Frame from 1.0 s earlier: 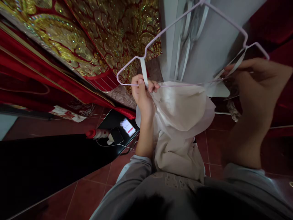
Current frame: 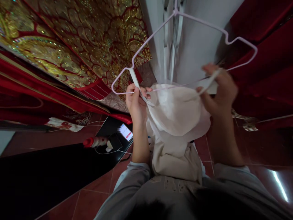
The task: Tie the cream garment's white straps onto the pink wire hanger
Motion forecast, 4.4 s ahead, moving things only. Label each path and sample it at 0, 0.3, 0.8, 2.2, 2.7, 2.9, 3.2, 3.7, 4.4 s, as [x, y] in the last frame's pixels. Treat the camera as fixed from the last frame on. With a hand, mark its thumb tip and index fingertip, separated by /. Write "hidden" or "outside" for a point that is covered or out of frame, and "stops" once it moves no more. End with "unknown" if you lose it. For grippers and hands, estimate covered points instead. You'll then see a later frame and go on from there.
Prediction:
pink wire hanger: [179, 55] [172, 58] [175, 57] [173, 57] [176, 59] stops
cream garment with white straps: [177, 126] [174, 128] [175, 128] [170, 128] [170, 127] [169, 127] [169, 128] [172, 124] [175, 124]
left hand: [136, 82]/[138, 88] [144, 94]/[140, 90] [160, 101]/[158, 101] [135, 89]/[138, 91] [131, 85]/[122, 71] [134, 69]/[132, 78] [131, 71]/[134, 70] [132, 72]/[133, 69] [132, 74]/[132, 68]
right hand: [200, 89]/[203, 65] [179, 94]/[177, 83] [182, 96]/[182, 86] [191, 88]/[192, 78] [178, 97]/[175, 90] [180, 98]/[176, 90] [210, 81]/[219, 70] [244, 45]/[258, 20] [244, 46]/[260, 24]

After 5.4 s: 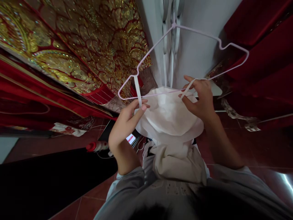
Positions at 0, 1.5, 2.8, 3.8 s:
left hand: [148, 107]/[151, 103] [120, 86]/[125, 90] [133, 73]/[135, 83] [128, 71]/[128, 79]
right hand: [178, 96]/[181, 80] [211, 63]/[221, 52] [211, 79]/[221, 63] [241, 71]/[276, 53]

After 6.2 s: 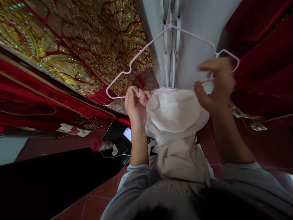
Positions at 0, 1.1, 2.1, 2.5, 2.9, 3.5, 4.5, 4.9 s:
left hand: [127, 83]/[137, 92] [126, 82]/[134, 87] [131, 82]/[136, 93] [133, 91]/[128, 88] [142, 92]/[135, 85] [143, 89]/[136, 80] [135, 87]/[135, 91] [136, 87]/[135, 91]
right hand: [187, 85]/[188, 71] [178, 98]/[175, 89] [227, 82]/[272, 59] [186, 92]/[197, 67] unknown

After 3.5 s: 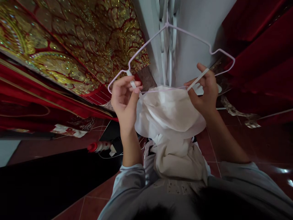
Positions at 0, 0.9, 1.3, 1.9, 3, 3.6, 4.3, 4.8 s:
cream garment with white straps: [173, 128] [176, 126] [175, 126] [173, 128] [172, 127] [172, 126] [176, 125] [180, 125]
left hand: [140, 89]/[133, 79] [132, 87]/[132, 90] [133, 86]/[132, 90] [142, 96]/[139, 95] [139, 90]/[118, 70] [129, 87]/[131, 90] [130, 86]/[131, 91] [133, 87]/[134, 93]
right hand: [186, 89]/[197, 67] [221, 76]/[243, 61] [196, 75]/[205, 61] [175, 95]/[170, 91] [175, 94]/[172, 93] [189, 87]/[189, 81] [226, 62]/[237, 31] [223, 74]/[255, 45]

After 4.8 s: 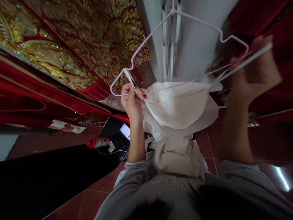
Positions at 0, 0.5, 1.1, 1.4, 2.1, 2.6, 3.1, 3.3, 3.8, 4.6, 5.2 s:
pink wire hanger: [176, 54] [174, 57] [170, 57] [170, 57] [166, 58] [163, 58] [171, 56] [169, 59] [170, 57] [171, 57] [172, 58]
cream garment with white straps: [179, 123] [173, 125] [174, 124] [168, 126] [172, 126] [172, 126] [173, 125] [173, 127] [170, 126] stops
left hand: [132, 83]/[133, 89] [132, 98]/[133, 96] [83, 94]/[74, 78] [103, 87]/[107, 83] [125, 82]/[132, 95] [124, 83]/[130, 95] [131, 83]/[136, 97] [135, 83]/[137, 94] [129, 94]/[127, 85] [111, 88]/[100, 81] [118, 79]/[110, 75]
right hand: [227, 70]/[264, 38] [183, 90]/[186, 88] [182, 91]/[183, 90] [181, 93]/[182, 90] [208, 87]/[236, 62] [204, 72]/[215, 62] [194, 81]/[193, 73] [175, 95]/[169, 91] [176, 94]/[171, 88] [177, 94]/[173, 89] [178, 94]/[173, 91]

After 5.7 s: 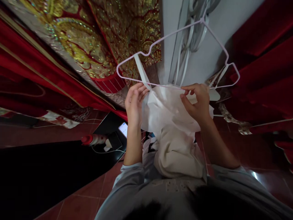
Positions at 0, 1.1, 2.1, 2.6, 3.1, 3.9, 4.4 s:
pink wire hanger: [188, 60] [195, 58] [187, 57] [191, 58] [195, 61] [202, 62] [197, 59]
cream garment with white straps: [177, 127] [188, 123] [182, 123] [191, 122] [187, 124] stops
left hand: [137, 85]/[141, 86] [134, 77]/[143, 83] [142, 76]/[154, 82] [151, 75]/[156, 91] [157, 86]/[156, 85] [153, 66]/[146, 76] [156, 82]/[155, 83]
right hand: [181, 95]/[181, 92] [232, 79]/[233, 62] [189, 100]/[195, 83] [218, 72]/[225, 66] [186, 101]/[185, 91] [191, 97]/[190, 92] [198, 95]/[200, 84]

